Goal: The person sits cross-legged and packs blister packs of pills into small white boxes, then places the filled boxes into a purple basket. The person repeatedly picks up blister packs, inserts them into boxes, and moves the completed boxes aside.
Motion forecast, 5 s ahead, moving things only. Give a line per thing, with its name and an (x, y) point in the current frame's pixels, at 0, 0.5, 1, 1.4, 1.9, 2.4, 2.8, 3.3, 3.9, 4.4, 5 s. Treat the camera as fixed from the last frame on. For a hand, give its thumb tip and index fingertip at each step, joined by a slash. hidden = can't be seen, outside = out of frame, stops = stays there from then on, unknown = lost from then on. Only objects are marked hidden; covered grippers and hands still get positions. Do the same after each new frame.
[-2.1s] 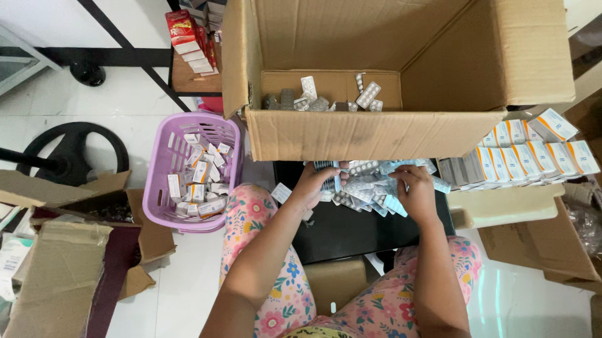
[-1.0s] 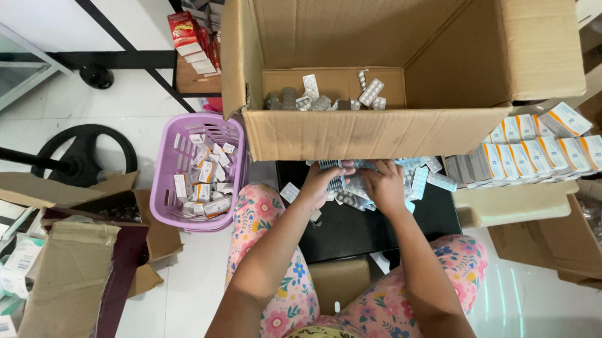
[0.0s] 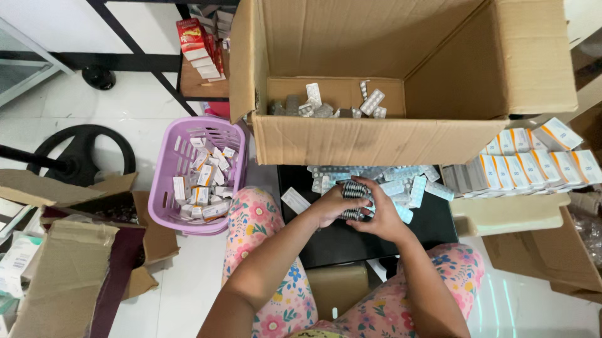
stack of silver blister packs: (354, 200) (356, 201) (354, 192) (348, 183) stops
left hand: (364, 202)/(367, 196) (364, 194)/(368, 193) (366, 198)/(366, 187) (360, 189)/(356, 177) (360, 188)/(357, 176) (359, 190)/(355, 177) (359, 192)/(356, 178) (359, 192)/(355, 177) (360, 189)/(356, 176) stops
right hand: (348, 224)/(357, 178) (344, 219)/(358, 178) (357, 217)/(377, 170) (365, 196)/(365, 186) (367, 196)/(367, 186) (366, 198)/(365, 189) (364, 199)/(363, 189) (363, 199)/(363, 188) (364, 198)/(365, 188) (358, 199)/(361, 187) (360, 199)/(365, 185)

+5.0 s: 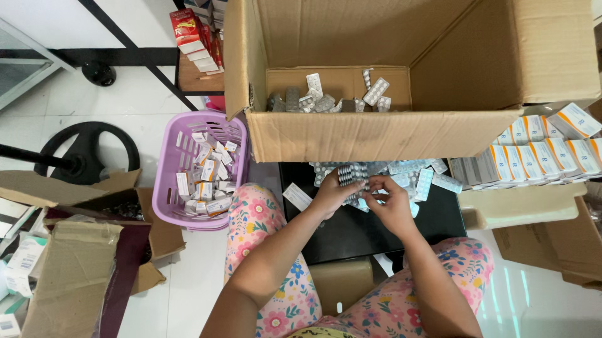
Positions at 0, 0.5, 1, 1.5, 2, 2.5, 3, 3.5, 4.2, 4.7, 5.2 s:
stack of silver blister packs: (353, 178) (354, 177) (355, 178) (351, 179) (352, 195) (389, 205) (367, 211) (340, 217) (339, 220) stops
white and orange medicine box: (298, 197) (298, 197) (298, 197) (298, 197) (298, 197) (310, 201) (319, 202) (316, 206) (321, 218) (320, 214) (318, 214)
left hand: (360, 183)/(358, 172) (362, 183)/(359, 171) (363, 181)/(358, 172) (362, 181)/(357, 173) (362, 189)/(362, 186) (331, 212)/(327, 185) (328, 207)/(321, 190) (320, 214)/(322, 198) (325, 219)/(324, 208) (321, 214)/(320, 204) (322, 225)/(319, 205)
right hand: (363, 195)/(369, 182) (360, 195)/(370, 180) (354, 199)/(369, 179) (348, 202)/(364, 179) (352, 215)/(367, 189) (391, 209)/(388, 211) (371, 216)/(367, 215) (341, 232)/(341, 216) (341, 227)/(340, 217) stops

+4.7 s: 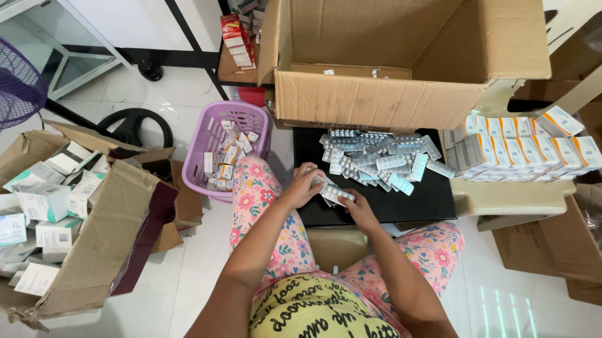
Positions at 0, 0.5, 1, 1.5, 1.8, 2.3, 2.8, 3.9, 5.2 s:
white and orange medicine box: (322, 183) (321, 183) (322, 183) (329, 184) (325, 183) (331, 180) (332, 184) stops
left hand: (323, 186)/(323, 177) (324, 196)/(322, 178) (327, 193)/(323, 178) (334, 195)/(327, 179) (328, 183)/(327, 174) (321, 178)/(324, 171) (318, 175)/(325, 172) (332, 191)/(329, 177) (336, 197)/(330, 180)
right hand: (340, 199)/(339, 194) (339, 198)/(338, 194) (335, 195)/(337, 193) (335, 192)/(349, 181) (327, 211)/(342, 184) (349, 195)/(357, 176) (339, 197)/(343, 180) (344, 196)/(347, 187) (343, 195)/(345, 190)

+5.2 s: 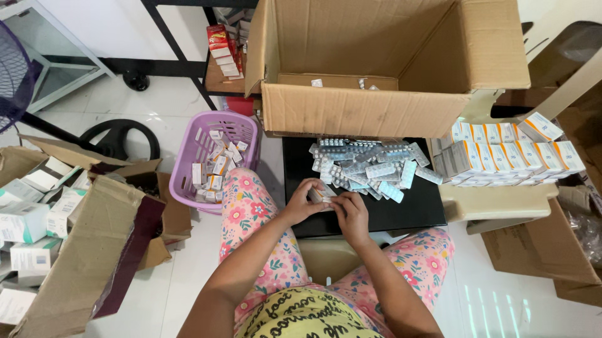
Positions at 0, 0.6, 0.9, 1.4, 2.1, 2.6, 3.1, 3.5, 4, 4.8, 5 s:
white and orange medicine box: (324, 195) (331, 200) (341, 197) (354, 193) (346, 185) (346, 186) (348, 193) (351, 198) (372, 185) (514, 142) (509, 135)
left hand: (326, 205)/(320, 189) (333, 203)/(335, 191) (343, 201)/(347, 190) (363, 207)/(364, 186) (360, 206)/(358, 181) (358, 205)/(361, 180) (361, 205)/(361, 185) (354, 193)/(354, 188) (368, 191)/(369, 172) (502, 145)/(527, 126) (504, 131)/(523, 119)
right hand: (333, 204)/(335, 199) (340, 202)/(342, 196) (350, 202)/(350, 195) (366, 202)/(375, 195) (362, 201)/(366, 196) (354, 203)/(360, 199) (358, 201)/(374, 195) (361, 206)/(365, 190) (396, 188)/(390, 182) (519, 194)/(542, 200) (512, 198)/(531, 201)

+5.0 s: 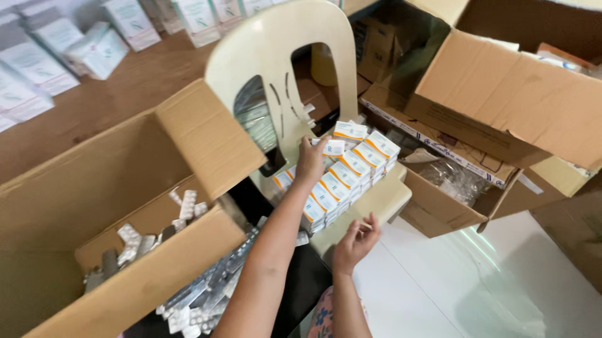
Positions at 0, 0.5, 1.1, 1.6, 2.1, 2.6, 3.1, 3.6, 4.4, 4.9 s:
white and orange medicine box: (330, 147) (339, 135) (344, 140) (348, 139) (346, 128) stops
left hand: (319, 152)/(325, 135) (326, 137)/(338, 123) (330, 141)/(340, 120) (340, 144)/(353, 118) (361, 188)/(356, 157) outside outside outside outside outside
right hand: (355, 222)/(371, 214) (348, 221)/(359, 213) (346, 222)/(354, 214) (342, 222)/(350, 213) (344, 210)/(356, 202) (299, 239)/(302, 231) outside outside outside outside

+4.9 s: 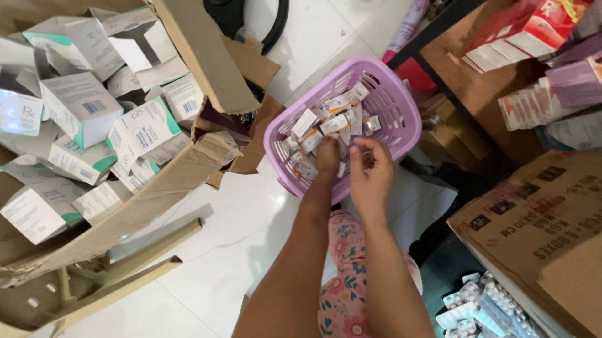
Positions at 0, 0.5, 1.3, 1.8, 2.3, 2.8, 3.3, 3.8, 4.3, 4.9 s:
white and orange medicine box: hidden (320, 166) outside outside outside outside outside outside (443, 326) (460, 298)
left hand: (336, 144)/(336, 144) (322, 181)/(306, 158) outside outside outside outside outside outside (449, 333)/(446, 313) (457, 303)/(473, 290)
right hand: (352, 149)/(355, 141) (351, 172)/(357, 159) outside outside outside outside outside outside outside/(432, 334) outside

